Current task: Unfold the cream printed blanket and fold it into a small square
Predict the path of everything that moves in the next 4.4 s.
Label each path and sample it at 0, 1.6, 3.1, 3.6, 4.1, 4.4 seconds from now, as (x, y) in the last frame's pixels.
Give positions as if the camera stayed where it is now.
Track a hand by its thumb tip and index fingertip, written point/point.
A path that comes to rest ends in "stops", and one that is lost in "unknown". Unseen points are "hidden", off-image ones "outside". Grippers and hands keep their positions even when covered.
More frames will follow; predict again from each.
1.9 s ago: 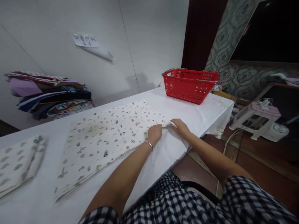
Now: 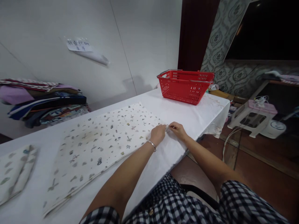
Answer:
left hand: (165, 128)/(166, 129) (164, 125)/(164, 126) (167, 129)/(167, 129) (164, 128)/(166, 127) (156, 135)/(158, 128) (147, 144)/(148, 135)
right hand: (169, 127)/(168, 128) (169, 131)/(167, 132) (168, 125)/(168, 127) (168, 129)/(166, 122) stops

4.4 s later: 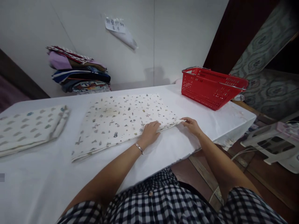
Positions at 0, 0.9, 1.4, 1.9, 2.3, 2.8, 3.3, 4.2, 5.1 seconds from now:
left hand: (158, 132)/(161, 125) (163, 129)/(163, 132) (163, 129)/(163, 132) (162, 129)/(163, 131) (162, 128)/(162, 128) (162, 128)/(162, 127) (163, 130)/(163, 130) (166, 130)/(166, 132) (166, 132)/(165, 135)

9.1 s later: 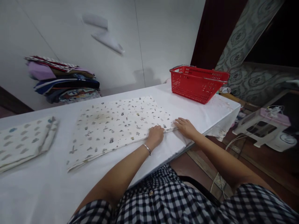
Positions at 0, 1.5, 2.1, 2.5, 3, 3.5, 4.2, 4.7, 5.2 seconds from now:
left hand: (161, 133)/(163, 133) (132, 138)/(134, 137) (131, 142)/(135, 142) (134, 144)/(136, 143) (131, 141)/(135, 144) (132, 143)/(134, 145) (132, 146)/(134, 147) (131, 147)/(137, 143) (132, 148)/(137, 145)
right hand: (177, 128)/(173, 125) (164, 132)/(162, 132) stops

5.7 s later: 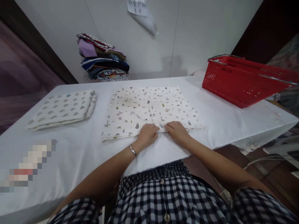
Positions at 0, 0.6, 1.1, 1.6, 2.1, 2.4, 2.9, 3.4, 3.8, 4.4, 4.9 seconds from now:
left hand: (155, 133)/(159, 130) (143, 136)/(144, 132) (117, 135)/(119, 134) (121, 137)/(125, 138) (132, 136)/(135, 134) (128, 135)/(135, 131) (131, 134)/(132, 136) (127, 142)/(129, 142) (129, 141)/(133, 141) (130, 144)/(131, 143) (133, 143)/(134, 140)
right hand: (167, 131)/(164, 128) (159, 133)/(156, 132) (158, 133)/(155, 132) (158, 132)/(156, 132) (158, 132)/(156, 132) (158, 132)/(156, 132) (158, 132)/(156, 132) (156, 134)/(153, 134) (156, 135)/(152, 133) (156, 136)/(153, 136) (156, 136)/(152, 136)

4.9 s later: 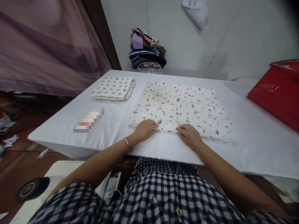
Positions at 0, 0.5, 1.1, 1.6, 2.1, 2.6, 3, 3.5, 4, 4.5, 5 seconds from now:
left hand: (158, 130)/(159, 128) (158, 127)/(158, 128) (157, 131)/(157, 130) (155, 126)/(156, 126) (159, 127)/(163, 126) (174, 129)/(174, 130) (175, 131)/(175, 132) (157, 127)/(159, 126) (129, 125)/(132, 123) (126, 127)/(132, 123) (128, 124)/(130, 123)

